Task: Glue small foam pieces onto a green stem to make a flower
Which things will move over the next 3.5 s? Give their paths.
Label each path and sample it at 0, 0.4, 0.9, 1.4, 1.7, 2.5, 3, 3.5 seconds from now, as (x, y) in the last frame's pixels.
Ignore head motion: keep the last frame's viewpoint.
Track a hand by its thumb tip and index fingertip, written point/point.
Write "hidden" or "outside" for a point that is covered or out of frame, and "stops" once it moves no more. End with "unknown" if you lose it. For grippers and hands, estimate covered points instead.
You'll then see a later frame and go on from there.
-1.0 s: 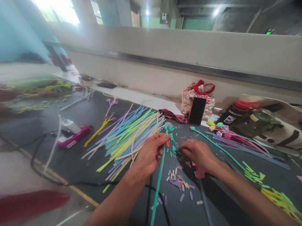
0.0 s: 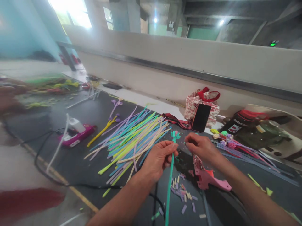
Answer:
green pipe-cleaner flower stem: (171, 173) (183, 180) (181, 179) (179, 183) (180, 184) (179, 172) (182, 175) (183, 176)
pink hot glue gun: (206, 178) (206, 178) (206, 178) (206, 178) (206, 178) (221, 182) (235, 187) (231, 186)
left hand: (179, 145)/(174, 150) (188, 155)/(182, 158) (186, 153)/(183, 163) (185, 152)/(183, 161) (188, 156)/(184, 165) (184, 153)/(181, 165) (189, 156)/(185, 162) (190, 157)/(186, 164)
right hand: (186, 144)/(185, 147) (191, 156)/(188, 157) (187, 154)/(187, 158) (201, 151)/(195, 149) (221, 192)/(209, 170) unknown

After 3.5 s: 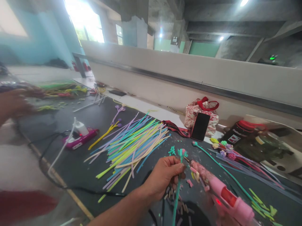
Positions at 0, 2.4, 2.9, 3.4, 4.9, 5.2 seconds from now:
green pipe-cleaner flower stem: (179, 185) (178, 185) (175, 183) (179, 190) (181, 196) (179, 196)
pink hot glue gun: (224, 196) (222, 197) (208, 186) (205, 187) stops
small green fuzzy piece: (185, 161) (185, 161) (185, 161) (185, 161) (194, 168) (193, 168)
left hand: (186, 165)/(182, 172) (187, 168)/(182, 173) (183, 162)/(178, 169) (189, 171)/(184, 179) (194, 183)/(188, 186) (194, 182)/(188, 185)
right hand: (181, 159)/(177, 170) (182, 162)/(182, 173) (213, 195)/(208, 181) (205, 185)/(201, 184) (201, 173)/(198, 176) (200, 173)/(197, 175)

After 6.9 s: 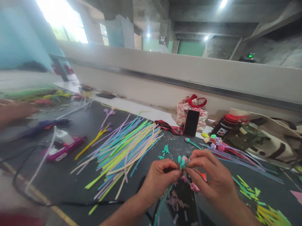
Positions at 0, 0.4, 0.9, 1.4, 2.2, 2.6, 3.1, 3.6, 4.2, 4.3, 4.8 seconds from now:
green pipe-cleaner flower stem: (170, 187) (170, 189) (169, 189) (174, 183) (176, 191) (175, 190) (175, 191) (174, 188) (173, 191) (174, 193) (174, 196)
left hand: (181, 174)/(181, 179) (181, 175)/(181, 180) (183, 174)/(183, 179) (181, 167)/(182, 175) (187, 178)/(182, 187) (186, 176)/(183, 186) (186, 176)/(183, 189) (184, 172)/(183, 183) (184, 176)/(184, 188) (185, 179)/(181, 195) (185, 180)/(182, 195)
right hand: (192, 167)/(189, 169) (191, 167)/(190, 170) (193, 168)/(188, 166) (202, 168)/(197, 166) (189, 176)/(186, 155) (195, 174)/(191, 168) (194, 169)/(192, 171) (199, 167)/(193, 160) (189, 182)/(185, 154) (188, 185)/(184, 153) (189, 186)/(185, 154)

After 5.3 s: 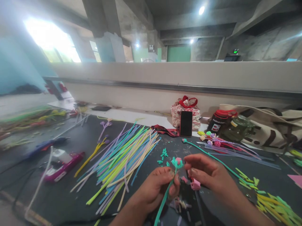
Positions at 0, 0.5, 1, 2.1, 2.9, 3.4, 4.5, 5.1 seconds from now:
green pipe-cleaner flower stem: (169, 186) (164, 188) (168, 197) (172, 187) (172, 188) (173, 190) (177, 186) (172, 188)
left hand: (175, 173)/(177, 186) (171, 170)/(173, 180) (182, 178)/(178, 194) (174, 170)/(173, 176) (173, 170)/(171, 172) (173, 171)/(173, 177) (175, 168)/(178, 174) (174, 167)/(177, 173)
right hand: (190, 172)/(185, 163) (181, 175)/(176, 167) (184, 184)/(177, 165) (185, 178)/(181, 171) (169, 186)/(170, 195) (171, 186)/(169, 196) (175, 178)/(176, 189) (182, 172)/(182, 174)

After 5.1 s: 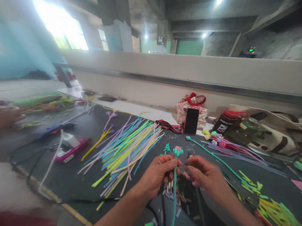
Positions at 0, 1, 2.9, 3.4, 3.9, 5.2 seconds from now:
green pipe-cleaner flower stem: (175, 182) (177, 189) (167, 180) (172, 179) (179, 177) (183, 182)
red and yellow handled scissors: (248, 201) (248, 201) hidden hidden (229, 172) (199, 174)
left hand: (178, 162)/(180, 168) (187, 174)/(185, 183) (174, 159)/(177, 162) (175, 159)/(176, 162) (179, 163)/(179, 166) (187, 168)/(187, 174)
right hand: (186, 168)/(185, 170) (185, 174)/(181, 161) unknown

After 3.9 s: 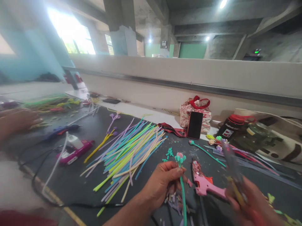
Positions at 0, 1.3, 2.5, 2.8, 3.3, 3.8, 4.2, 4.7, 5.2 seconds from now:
green pipe-cleaner flower stem: (182, 185) (187, 192) (186, 192) (182, 186) (182, 191) (183, 191) (182, 188) (178, 189) (179, 190)
red and yellow handled scissors: (237, 182) (203, 184) (205, 183) (217, 194) (202, 185) (202, 184) (204, 184) (201, 184) (200, 184)
left hand: (183, 170)/(182, 173) (192, 176)/(191, 183) (190, 175)/(187, 183) (186, 174)/(182, 178) (187, 177)/(185, 181) (189, 178)/(187, 182) (186, 174)/(183, 182) (182, 174)/(181, 179) (182, 176)/(183, 181)
right hand: (226, 194)/(219, 173) (204, 202)/(203, 170) (208, 198)/(204, 174) (211, 198)/(211, 174) (203, 201)/(200, 177) (203, 200)/(201, 177) (205, 199)/(202, 175) (202, 198)/(199, 176) (203, 200)/(199, 176)

